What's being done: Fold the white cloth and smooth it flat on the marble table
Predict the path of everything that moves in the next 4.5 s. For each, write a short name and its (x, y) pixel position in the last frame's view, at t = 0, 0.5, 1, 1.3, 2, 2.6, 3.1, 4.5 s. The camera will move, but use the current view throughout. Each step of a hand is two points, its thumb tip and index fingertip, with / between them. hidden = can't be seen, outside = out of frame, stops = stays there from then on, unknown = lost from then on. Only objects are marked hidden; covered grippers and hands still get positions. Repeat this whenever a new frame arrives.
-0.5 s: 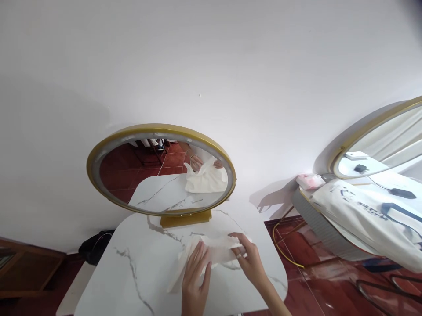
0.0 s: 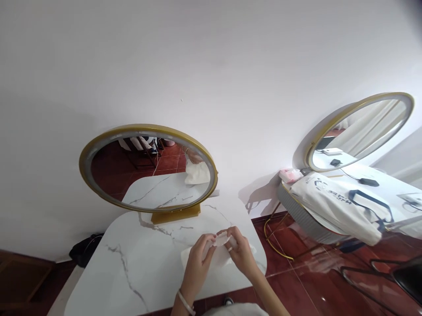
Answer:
white scalloped-edge cloth: (214, 251) (222, 258) (223, 263) (223, 265) (219, 263) (222, 256) (219, 234) (232, 258)
left hand: (215, 244)/(217, 243) (223, 247)/(224, 249) (229, 253)/(229, 256) (229, 256)/(230, 262) (228, 259)/(228, 266) (194, 282)/(195, 286) (179, 234)/(175, 235) (173, 283)/(167, 283)
right hand: (225, 241)/(227, 239) (235, 239)/(234, 251) (235, 242)/(233, 245) (238, 243)/(239, 247) (239, 240)/(239, 239) (250, 220)/(253, 222) (249, 198)/(244, 196) (309, 257)/(296, 261)

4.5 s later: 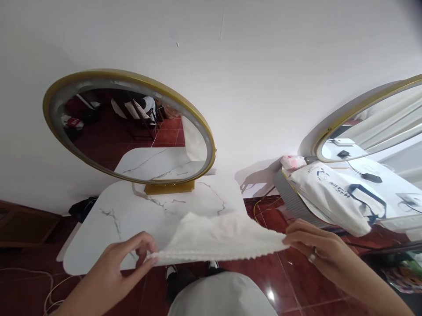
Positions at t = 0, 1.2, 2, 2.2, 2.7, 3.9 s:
white scalloped-edge cloth: (218, 239) (219, 227) (215, 222) (215, 220) (213, 206) (216, 206)
left hand: (155, 255)/(149, 254) (190, 192)/(187, 194) (204, 200)/(200, 190) (206, 193)/(200, 184) (209, 185)/(207, 180) (207, 213)/(206, 198)
right hand: (299, 247)/(285, 248) (239, 186)/(240, 187) (219, 199)/(220, 188) (213, 196)/(214, 185) (211, 183)/(213, 176) (226, 203)/(229, 191)

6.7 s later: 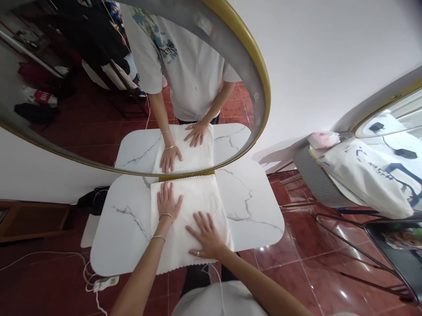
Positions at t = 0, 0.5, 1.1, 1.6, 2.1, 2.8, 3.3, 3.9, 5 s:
white scalloped-edge cloth: (189, 221) (197, 214) (161, 224) (190, 217) (151, 228) (146, 204) (144, 220) (149, 204) (140, 212)
left hand: (181, 195)/(172, 183) (218, 189)/(219, 176) (183, 196)/(189, 183) (213, 196)/(215, 183) (177, 202)/(181, 190) (143, 185)/(141, 175) (147, 202)/(143, 190) (135, 181)/(136, 173) (123, 217)/(117, 208)
right hand: (190, 253)/(187, 226) (203, 246)/(200, 222) (159, 273)/(153, 247) (191, 253)/(182, 236) (146, 259)/(145, 240) (150, 185)/(157, 173) (150, 198)/(151, 186) (145, 182)/(149, 172) (128, 216)/(128, 200)

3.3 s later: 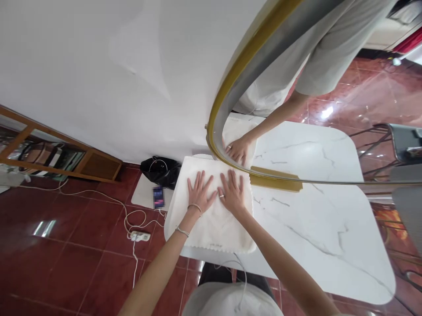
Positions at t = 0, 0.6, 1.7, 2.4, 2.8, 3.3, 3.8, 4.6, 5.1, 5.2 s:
white scalloped-edge cloth: (211, 206) (213, 190) (206, 196) (221, 207) (205, 199) (223, 241) (226, 241) outside hidden hidden
left hand: (215, 189)/(213, 174) (205, 162)/(204, 153) (191, 196)/(185, 184) (208, 206)/(200, 191) (192, 197)/(184, 184) (203, 231)/(195, 216) (210, 190)/(202, 184) unknown
right hand: (219, 186)/(221, 173) (214, 166)/(217, 156) (195, 196)/(197, 180) (221, 210)/(224, 193) (208, 193)/(212, 177) (226, 233)/(230, 218) (237, 232)/(244, 219) (275, 254)/(301, 254) unknown

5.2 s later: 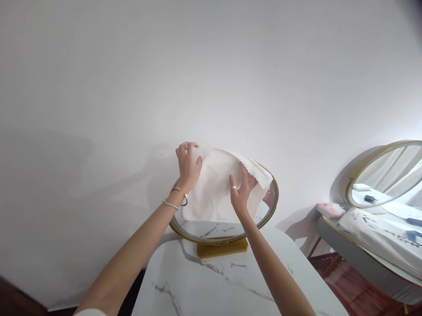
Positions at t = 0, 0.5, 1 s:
left hand: (198, 156)/(200, 150) (217, 165)/(220, 155) (215, 165)/(213, 156)
right hand: (234, 174)/(240, 164) (228, 166)/(230, 154) (232, 172)/(241, 158)

